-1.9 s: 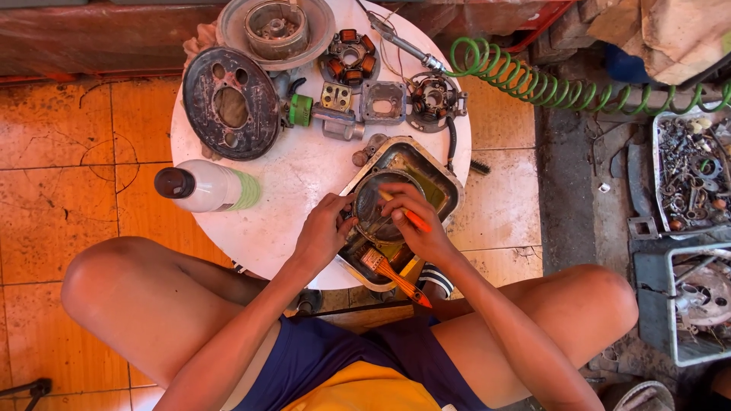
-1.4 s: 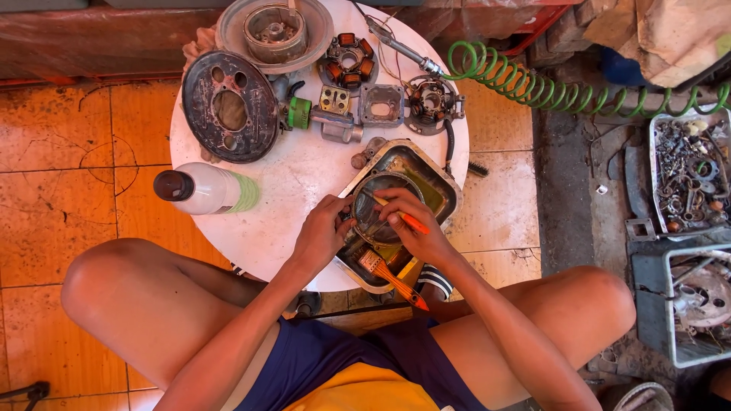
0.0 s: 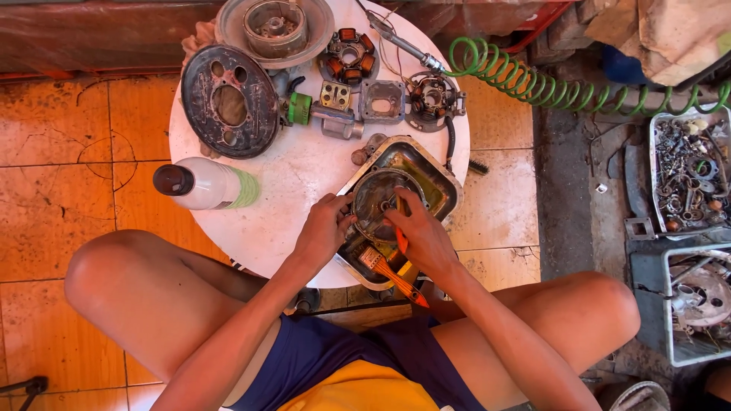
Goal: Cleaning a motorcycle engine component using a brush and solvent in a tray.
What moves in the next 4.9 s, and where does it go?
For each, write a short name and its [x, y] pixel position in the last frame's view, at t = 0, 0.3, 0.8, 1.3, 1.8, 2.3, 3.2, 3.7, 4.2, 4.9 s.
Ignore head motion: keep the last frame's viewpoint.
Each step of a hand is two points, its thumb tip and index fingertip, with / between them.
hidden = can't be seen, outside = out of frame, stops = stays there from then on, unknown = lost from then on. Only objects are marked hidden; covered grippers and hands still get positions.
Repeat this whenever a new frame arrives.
small orange-handled scrubbing brush: [400, 232] [395, 235] [398, 229] [403, 223] [417, 208] [410, 200] [411, 202] [415, 199] [408, 208] [408, 212]
right hand: [394, 222]/[383, 215] [393, 232]/[378, 221] [386, 219]/[383, 217] [385, 220]/[384, 221] [402, 198]/[398, 203] [392, 195]/[402, 196] [391, 195]/[384, 208] [400, 184]/[384, 197] [392, 195]/[381, 214] [386, 199]/[389, 216]

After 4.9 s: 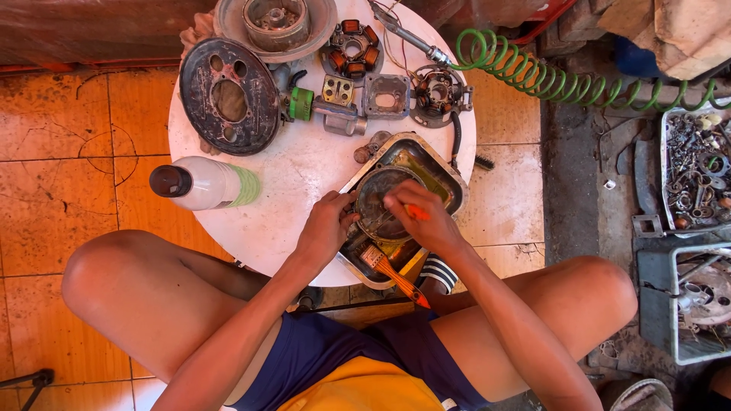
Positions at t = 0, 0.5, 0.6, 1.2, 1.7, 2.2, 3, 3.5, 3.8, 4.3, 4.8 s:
small orange-handled scrubbing brush: [409, 210] [410, 205] [410, 204] [407, 204] [407, 204] [403, 211] [410, 205] [407, 209] [398, 232] [415, 206] [408, 198]
right hand: [387, 197]/[390, 213] [391, 192]/[385, 205] [393, 195]/[384, 213] [395, 188]/[391, 212] [390, 194]/[390, 220] [388, 199]/[378, 216] [391, 190]/[383, 206] [385, 200]/[386, 204] [386, 224]/[379, 217] [398, 191]/[395, 203] [389, 183]/[399, 191]

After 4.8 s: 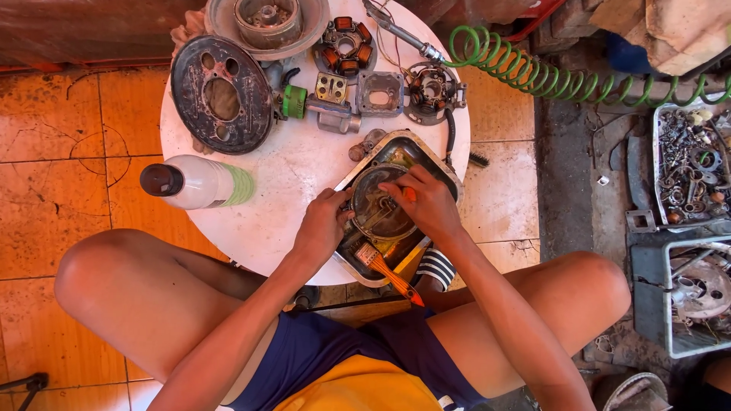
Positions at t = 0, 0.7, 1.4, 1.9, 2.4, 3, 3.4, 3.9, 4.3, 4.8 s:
small orange-handled scrubbing brush: [405, 196] [417, 199] [418, 199] [422, 197] [423, 202] [415, 208] [413, 209] [437, 208] [435, 207] [410, 213]
right hand: [386, 182]/[397, 190] [395, 188]/[402, 206] [395, 189]/[399, 199] [399, 191]/[406, 200] [401, 189]/[401, 196] [394, 193]/[399, 215] [389, 197]/[404, 218] [423, 202]/[417, 195] [419, 202]/[415, 202] [402, 213]/[396, 207]

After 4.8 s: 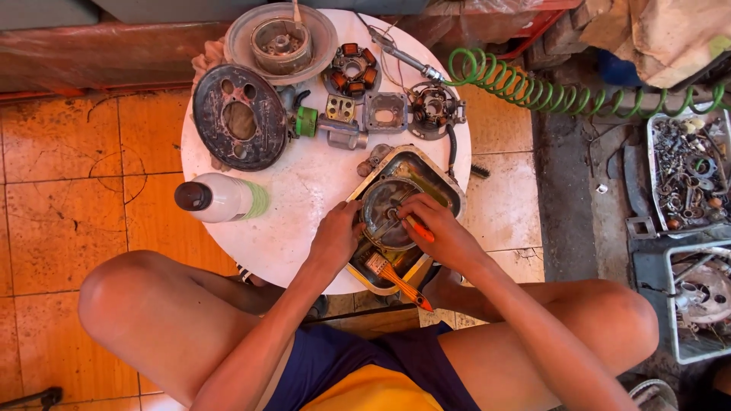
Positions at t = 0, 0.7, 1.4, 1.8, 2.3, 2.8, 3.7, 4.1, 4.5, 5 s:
small orange-handled scrubbing brush: [415, 225] [416, 209] [416, 221] [408, 215] [410, 223] stops
right hand: [407, 225]/[401, 219] [404, 201]/[408, 209] [395, 209]/[385, 211] [396, 203]/[388, 217] [394, 212]/[402, 238] [392, 218]/[408, 243] [395, 214]/[398, 208] [402, 212]/[408, 212] [394, 214]/[386, 209] [393, 210]/[388, 215]

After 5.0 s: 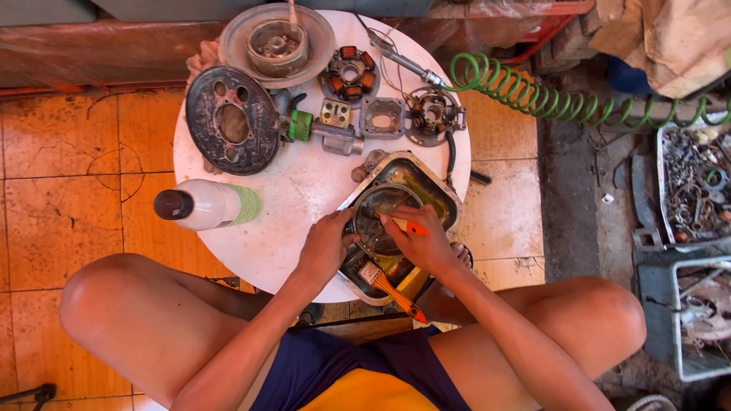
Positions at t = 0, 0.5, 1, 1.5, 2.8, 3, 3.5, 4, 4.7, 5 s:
right hand: [385, 215]/[381, 220] [391, 204]/[395, 218] [396, 201]/[407, 220] [396, 199]/[405, 221] [381, 216]/[392, 242] [381, 223]/[400, 247] [381, 224]/[397, 250] [388, 221]/[403, 245] [386, 215]/[401, 241] [382, 224]/[403, 245]

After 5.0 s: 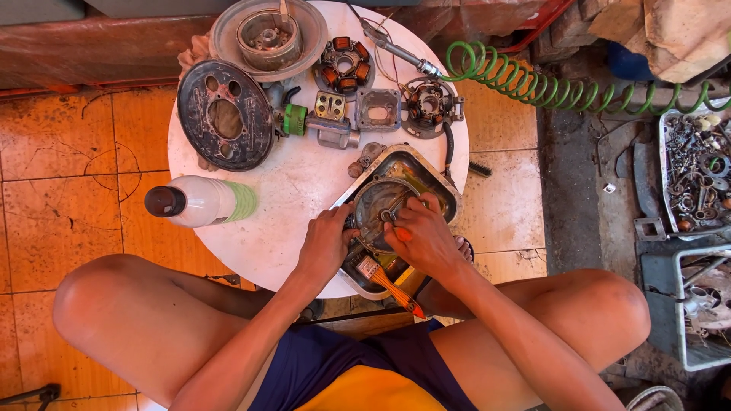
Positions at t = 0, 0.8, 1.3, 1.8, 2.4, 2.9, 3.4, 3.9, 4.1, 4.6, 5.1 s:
small orange-handled scrubbing brush: [399, 232] [402, 219] [403, 221] [406, 217] [406, 227] [402, 225] [404, 223] [404, 223] [405, 224] [413, 217] [408, 227]
right hand: [384, 220]/[405, 241] [393, 216]/[411, 240] [396, 214]/[409, 239] [397, 214]/[411, 234] [390, 215]/[405, 236] [383, 213]/[384, 221] [384, 215]/[389, 233] [384, 216]/[396, 237] [387, 214]/[388, 225] [401, 207]/[414, 229] [388, 212]/[386, 224]

